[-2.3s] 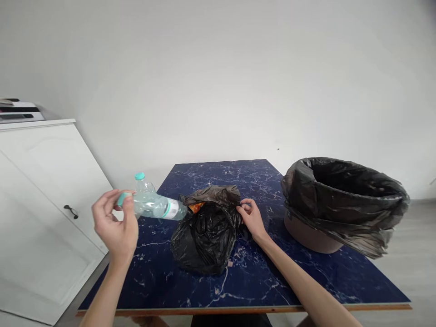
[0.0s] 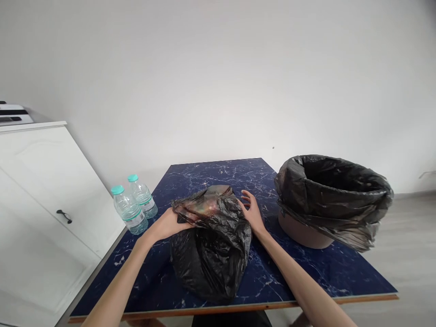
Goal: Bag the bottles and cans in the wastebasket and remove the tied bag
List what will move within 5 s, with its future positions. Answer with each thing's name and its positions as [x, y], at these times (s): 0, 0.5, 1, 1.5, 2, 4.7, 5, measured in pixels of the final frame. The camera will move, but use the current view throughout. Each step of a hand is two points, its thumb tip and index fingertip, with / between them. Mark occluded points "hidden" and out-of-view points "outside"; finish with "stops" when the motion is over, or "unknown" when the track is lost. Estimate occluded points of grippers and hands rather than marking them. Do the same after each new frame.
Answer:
orange soda can: [203, 210] [154, 231] [112, 246] [120, 240] stops
orange soda can: hidden hidden hidden hidden hidden [166, 219] [156, 212]
loose black plastic bag: [211, 243] [215, 247] [215, 247] [216, 248] [213, 251] [220, 251] [221, 251]
left hand: [197, 222]/[199, 206] [145, 243]/[142, 221] [118, 241]/[102, 239] [125, 229]/[111, 230] [183, 267]/[192, 253] [165, 219]/[172, 213] [171, 214]/[175, 212]
right hand: [238, 200]/[243, 192] [239, 201]/[242, 201] [240, 201]/[242, 202] [239, 201]/[242, 203] [233, 208]/[234, 209] [257, 194]/[254, 199] [256, 195]/[253, 200]

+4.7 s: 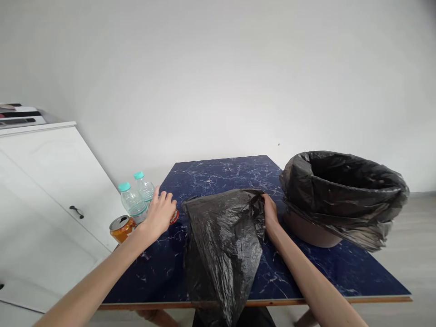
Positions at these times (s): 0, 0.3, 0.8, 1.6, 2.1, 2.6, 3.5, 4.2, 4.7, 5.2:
orange soda can: [171, 215] [161, 209] stops
loose black plastic bag: [223, 247] [225, 248] [222, 247] [218, 245] [212, 240] [211, 242] [213, 252] [220, 240] [228, 239] [218, 233]
left hand: [170, 215]/[176, 209] [175, 211]/[179, 209] [173, 211]/[177, 209] [204, 194]/[198, 188] [196, 190]/[199, 185] [233, 240]/[229, 215] outside/[187, 269] [190, 213]/[187, 210] [227, 231]/[227, 219] [231, 243]/[238, 226]

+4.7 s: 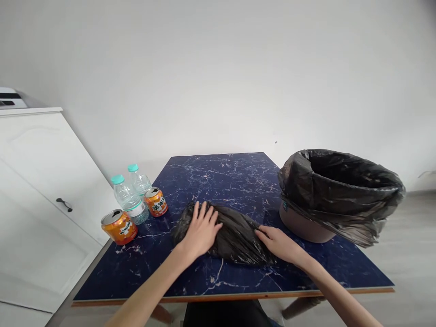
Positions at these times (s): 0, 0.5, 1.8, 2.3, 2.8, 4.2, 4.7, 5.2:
loose black plastic bag: [225, 234] [216, 229] [218, 237] [222, 245] [231, 254] [236, 253] [246, 242] [241, 235]
left hand: [224, 226]/[224, 215] [228, 238]/[236, 221] [227, 315]/[234, 260] [214, 278]/[222, 250] [204, 287]/[206, 258] [198, 267]/[203, 229] [220, 234]/[225, 219] [222, 240]/[227, 216]
right hand: [255, 230]/[259, 242] [243, 252]/[239, 230] [239, 296]/[232, 260] [289, 265]/[256, 240] [215, 317]/[212, 274] [259, 265]/[240, 251] [262, 260]/[278, 227] [232, 240]/[235, 218]

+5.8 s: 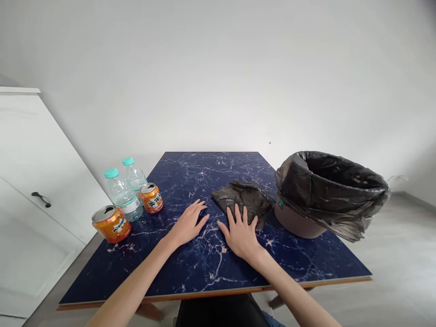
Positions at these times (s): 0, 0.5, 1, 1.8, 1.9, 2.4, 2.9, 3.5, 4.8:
loose black plastic bag: [244, 202] [259, 179] [272, 181] stops
wastebasket with black liner: [324, 194] [324, 194] [320, 195] [265, 193] [249, 193] [218, 187] [220, 188] [216, 191] [217, 191]
left hand: [209, 217]/[209, 209] [206, 216]/[208, 209] [206, 217]/[208, 209] [206, 217]/[209, 210] [205, 216]/[207, 209] [194, 209]/[193, 203] [194, 209]/[193, 204] [191, 208]/[192, 202] [123, 167]/[96, 157]
right hand: [220, 221]/[229, 206] [244, 184]/[250, 181] [300, 184]/[302, 163] [275, 193]/[287, 198] [258, 190]/[270, 197] [239, 174]/[236, 156] [247, 179]/[239, 176] [243, 185]/[235, 182] [239, 189]/[233, 189]

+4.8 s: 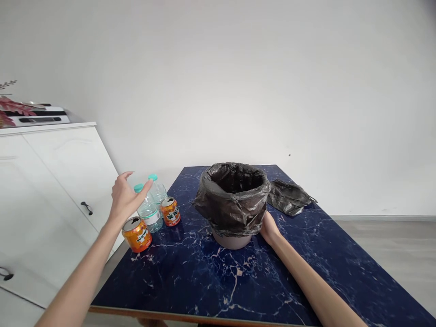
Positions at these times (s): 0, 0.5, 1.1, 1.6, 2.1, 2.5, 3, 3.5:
clear water bottle with teal cap: [149, 211] [149, 210] [187, 132] [247, 139] [241, 176] [240, 179] [240, 184] [241, 183]
left hand: [150, 181]/[131, 173] [162, 179]/[158, 177] [175, 118]/[166, 108] [246, 120]/[236, 105] [252, 160]/[247, 154] [250, 166]/[244, 160] [246, 174]/[242, 166] [248, 178]/[242, 171]

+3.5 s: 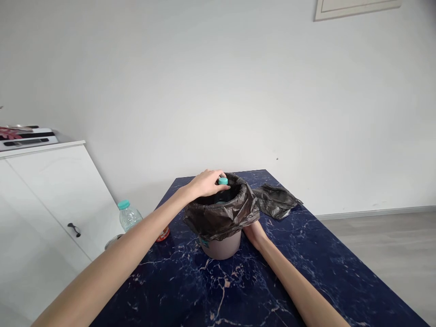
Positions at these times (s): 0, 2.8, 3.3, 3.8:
clear water bottle with teal cap: [131, 220] [205, 184] [208, 193] [207, 195]
left hand: [230, 188]/[225, 181] [214, 165]/[209, 156] [218, 182]/[214, 176] [209, 170]/[209, 167]

